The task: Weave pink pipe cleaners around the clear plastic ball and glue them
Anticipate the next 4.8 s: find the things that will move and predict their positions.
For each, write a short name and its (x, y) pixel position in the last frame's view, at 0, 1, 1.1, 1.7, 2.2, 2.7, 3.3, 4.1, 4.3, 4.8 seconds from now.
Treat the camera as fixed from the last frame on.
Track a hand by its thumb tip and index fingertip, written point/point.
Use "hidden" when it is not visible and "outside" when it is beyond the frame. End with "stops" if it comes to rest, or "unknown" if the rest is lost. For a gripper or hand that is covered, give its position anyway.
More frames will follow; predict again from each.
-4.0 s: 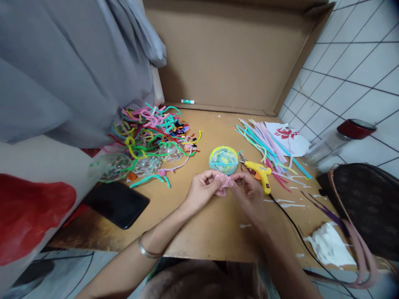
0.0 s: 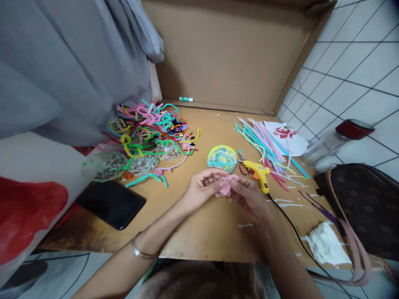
left hand: (228, 182)/(228, 177) (231, 183)/(224, 181) (232, 183)/(225, 183) (229, 182)/(226, 187) (234, 192)/(230, 193) (233, 190)/(228, 190) (232, 187)/(226, 181) (231, 185)/(226, 184) (230, 184)/(226, 183) (224, 178)/(222, 178)
right hand: (230, 181)/(227, 186) (229, 183)/(228, 185) (229, 183)/(227, 185) (237, 178)/(236, 172) (229, 185)/(226, 186) (231, 184)/(224, 185) (231, 184)/(222, 185) (232, 183)/(227, 182) (231, 184)/(232, 175) (231, 180)/(226, 178)

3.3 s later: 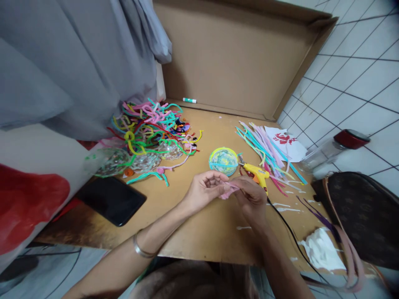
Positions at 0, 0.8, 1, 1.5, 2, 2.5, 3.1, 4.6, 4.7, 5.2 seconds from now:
pink woven pipe cleaner piece: (229, 190) (229, 190) (228, 188) (223, 183) (225, 186) (227, 185) (226, 189) (234, 176) (236, 174) (239, 174)
bent yellow pipe cleaner: (199, 139) (199, 139) (199, 139) (199, 139) (199, 139) (199, 139) (199, 139) (199, 139) (199, 138) (210, 170)
small twisted pale pink pipe cleaner: (190, 147) (190, 147) (190, 147) (190, 147) (190, 147) (190, 147) (190, 147) hidden hidden (191, 129)
left hand: (234, 188)/(228, 183) (233, 187)/(228, 185) (232, 186)/(228, 185) (227, 179)/(224, 180) (229, 181)/(225, 184) (229, 179)/(227, 182) (229, 181)/(224, 188) (198, 136)/(195, 138) (196, 133)/(194, 134) (192, 134)/(193, 127)
right hand: (232, 186)/(223, 186) (233, 185)/(228, 184) (232, 186)/(233, 177) (232, 182)/(227, 180) (228, 186)/(226, 186) (229, 185)/(228, 186) (228, 189)/(225, 193) (238, 175)/(238, 180) (240, 174)/(240, 179) (244, 174)/(243, 179)

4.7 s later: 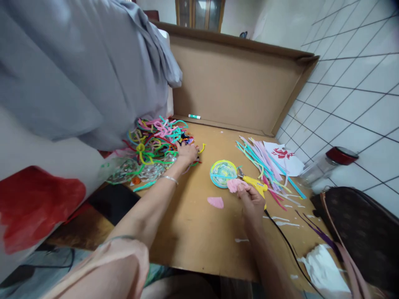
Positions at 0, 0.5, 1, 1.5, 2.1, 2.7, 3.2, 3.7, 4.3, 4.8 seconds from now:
pink woven pipe cleaner piece: (235, 185) (238, 184) (250, 182) (264, 182) (257, 183) (240, 187) (231, 187) (230, 187) (230, 187) (233, 188)
bent yellow pipe cleaner: (202, 150) (211, 180) (226, 189) (239, 196) (198, 147) (205, 157) stops
small twisted pale pink pipe cleaner: hidden (196, 143) (189, 162) (184, 176) (184, 176) hidden hidden hidden hidden hidden
left hand: (200, 146)/(198, 147) (197, 147)/(198, 141) (191, 168)/(191, 165) (221, 194)/(219, 197) (184, 156)/(187, 159) (240, 175)/(242, 183) (232, 177)/(235, 183) (232, 179)/(229, 186) (232, 179)/(229, 185) (232, 178)/(233, 182)
right hand: (239, 185)/(239, 190) (242, 185)/(242, 190) (253, 184)/(253, 185) (267, 183)/(266, 183) (259, 182)/(259, 181) (243, 187)/(244, 189) (234, 188)/(233, 191) (235, 188)/(229, 193) (225, 194)/(225, 195) (228, 192)/(231, 197)

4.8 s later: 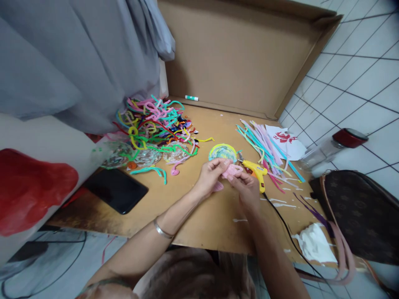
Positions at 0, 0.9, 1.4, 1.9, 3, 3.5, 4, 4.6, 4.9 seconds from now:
left hand: (231, 162)/(231, 166) (230, 161)/(223, 174) (232, 163)/(226, 174) (234, 168)/(229, 175) (244, 179)/(229, 185) (246, 179)/(231, 184) (242, 177)/(229, 185) (244, 177)/(232, 184) (241, 176)/(228, 182)
right hand: (227, 176)/(229, 180) (230, 174)/(229, 179) (232, 174)/(230, 178) (229, 176)/(227, 183) (239, 171)/(237, 175) (240, 171)/(238, 175) (239, 171)/(239, 175) (239, 172)/(238, 177) (237, 172)/(235, 176)

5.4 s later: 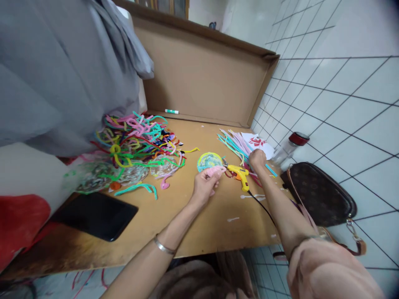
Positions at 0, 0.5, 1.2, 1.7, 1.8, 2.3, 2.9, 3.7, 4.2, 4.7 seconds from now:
pink woven pipe cleaner piece: (215, 171) (213, 171) (205, 170) (194, 165) (195, 164) (201, 167) (207, 170) (211, 176) stops
long pink pipe cleaner: hidden hidden (243, 110) (233, 90) (199, 114) (245, 217) (224, 227) (225, 230) (225, 225) (226, 223)
left hand: (223, 172)/(219, 177) (222, 172)/(219, 171) (212, 169)/(210, 169) (197, 161)/(198, 161) (196, 160)/(198, 161) (200, 164)/(202, 162) (207, 168)/(205, 170) (211, 171)/(209, 177) (213, 172)/(211, 176) (208, 167)/(210, 175)
right hand: (252, 155)/(250, 154) (254, 158)/(254, 157) (235, 143)/(232, 141) (223, 179)/(223, 177) (230, 172)/(230, 169) (232, 163)/(232, 163) (212, 173)/(212, 177) (209, 177)/(211, 183) (209, 176)/(212, 184) (213, 173)/(214, 179)

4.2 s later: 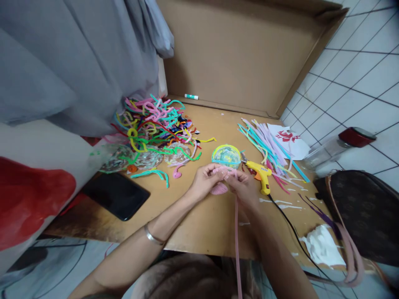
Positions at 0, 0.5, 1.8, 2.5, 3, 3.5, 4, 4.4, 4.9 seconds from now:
pink woven pipe cleaner piece: (225, 172) (223, 171) (231, 165) (223, 175) (223, 176) (233, 174) (231, 171) (229, 174) (225, 177)
left hand: (228, 170)/(226, 174) (223, 163)/(225, 172) (227, 174)/(228, 167) (225, 166)/(222, 175) (226, 167)/(223, 174) (229, 171)/(227, 180) (227, 168)/(227, 177) (231, 173)/(228, 178) (227, 169)/(224, 175)
right hand: (224, 174)/(226, 183) (228, 170)/(229, 177) (232, 169)/(231, 171) (228, 172)/(227, 179) unknown

